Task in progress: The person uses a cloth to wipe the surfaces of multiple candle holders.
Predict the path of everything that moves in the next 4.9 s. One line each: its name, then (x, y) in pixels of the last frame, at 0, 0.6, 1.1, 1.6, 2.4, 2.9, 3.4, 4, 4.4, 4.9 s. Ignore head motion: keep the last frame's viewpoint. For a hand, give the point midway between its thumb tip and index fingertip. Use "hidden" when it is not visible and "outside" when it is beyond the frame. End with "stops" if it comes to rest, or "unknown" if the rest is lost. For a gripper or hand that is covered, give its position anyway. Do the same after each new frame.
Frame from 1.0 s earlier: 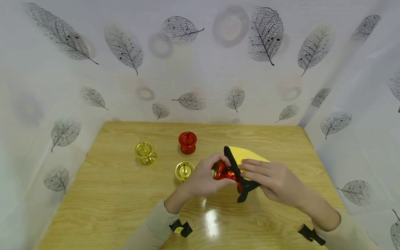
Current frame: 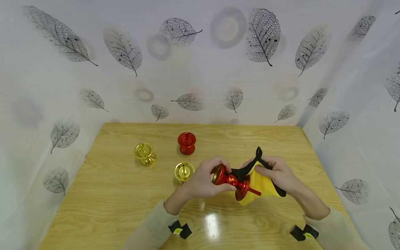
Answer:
red candle holder: (234, 183) (235, 175) (235, 175) (233, 169) (233, 159) (234, 161) (235, 165) (231, 162) (235, 161) (232, 156)
yellow cloth with black trim: (259, 182) (248, 194) (256, 191) (254, 188) (251, 178) (250, 174) (251, 171) (252, 167) (248, 172) (245, 165)
left hand: (232, 182) (233, 177) (234, 177) (234, 167) (234, 153) (233, 153) (235, 156) (230, 154) (232, 153) (229, 147)
right hand: (250, 167) (250, 169) (254, 166) (252, 163) (257, 159) (251, 162) unknown

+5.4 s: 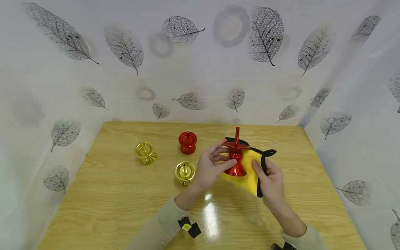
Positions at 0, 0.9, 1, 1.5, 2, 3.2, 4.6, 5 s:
yellow cloth with black trim: (248, 171) (251, 170) (250, 170) (248, 171) (249, 170) (247, 178) (267, 170) (272, 168)
right hand: (251, 162) (249, 164) (251, 164) (249, 165) (247, 163) (248, 166) (272, 161) (279, 158)

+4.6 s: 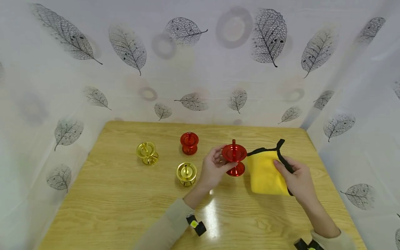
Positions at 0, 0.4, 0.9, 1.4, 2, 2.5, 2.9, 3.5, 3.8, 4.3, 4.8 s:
yellow cloth with black trim: (269, 172) (274, 170) (272, 170) (272, 170) (272, 170) (271, 169) (269, 169) (270, 169) (269, 169) (270, 169) (254, 173)
gold candle holder: (186, 174) (186, 174) (186, 174) (186, 174) (186, 174) (186, 174) (186, 174) (186, 174) (187, 173) (186, 171) (196, 169)
left hand: (233, 155) (230, 155) (227, 155) (227, 153) (229, 163) (199, 162) (182, 173) (185, 173) (186, 173) (189, 171) (202, 169)
right hand: (274, 163) (281, 160) (280, 160) (280, 160) (281, 162) (280, 161) (279, 162) (279, 160) (279, 160) (282, 162) (265, 167)

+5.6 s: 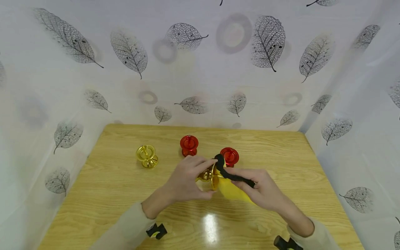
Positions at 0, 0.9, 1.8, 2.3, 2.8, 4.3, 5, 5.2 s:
yellow cloth with black trim: (234, 184) (238, 187) (240, 193) (239, 198) (243, 198) (229, 181) (229, 174) (232, 176)
gold candle holder: (208, 174) (211, 177) stops
left hand: (216, 178) (219, 181) (219, 180) (224, 181) (219, 181) stops
right hand: (229, 178) (238, 184) (241, 183) (238, 178) (243, 178) (237, 187) stops

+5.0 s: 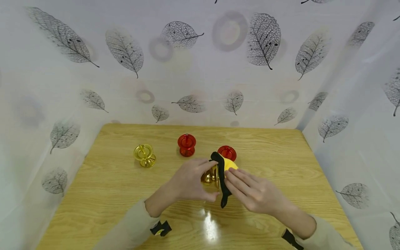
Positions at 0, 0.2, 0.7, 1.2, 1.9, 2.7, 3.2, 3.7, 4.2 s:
yellow cloth with black trim: (226, 172) (228, 174) (226, 170) (233, 181) (232, 179) (230, 189) (229, 178) (228, 190) (228, 178)
right hand: (229, 183) (232, 182) (229, 183) (242, 178) (237, 172) (227, 180) (233, 178) (228, 179) (230, 177)

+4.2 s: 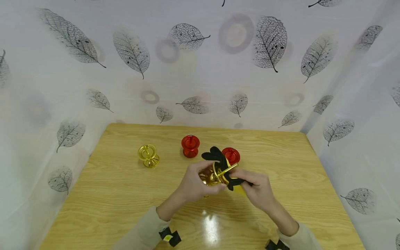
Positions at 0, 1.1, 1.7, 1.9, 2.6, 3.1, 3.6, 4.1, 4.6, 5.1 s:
yellow cloth with black trim: (233, 180) (236, 190) (234, 189) (235, 193) (234, 193) (235, 193) (236, 193) (237, 194) (235, 198) (232, 195)
gold candle holder: (213, 177) (218, 178) (215, 177) (217, 178) (217, 183) (218, 180) (219, 184) (218, 181) (217, 181) (214, 181)
right hand: (235, 179) (236, 177) (234, 178) (232, 177) (233, 181) (232, 178) (233, 179) (230, 179) (227, 179) (228, 183)

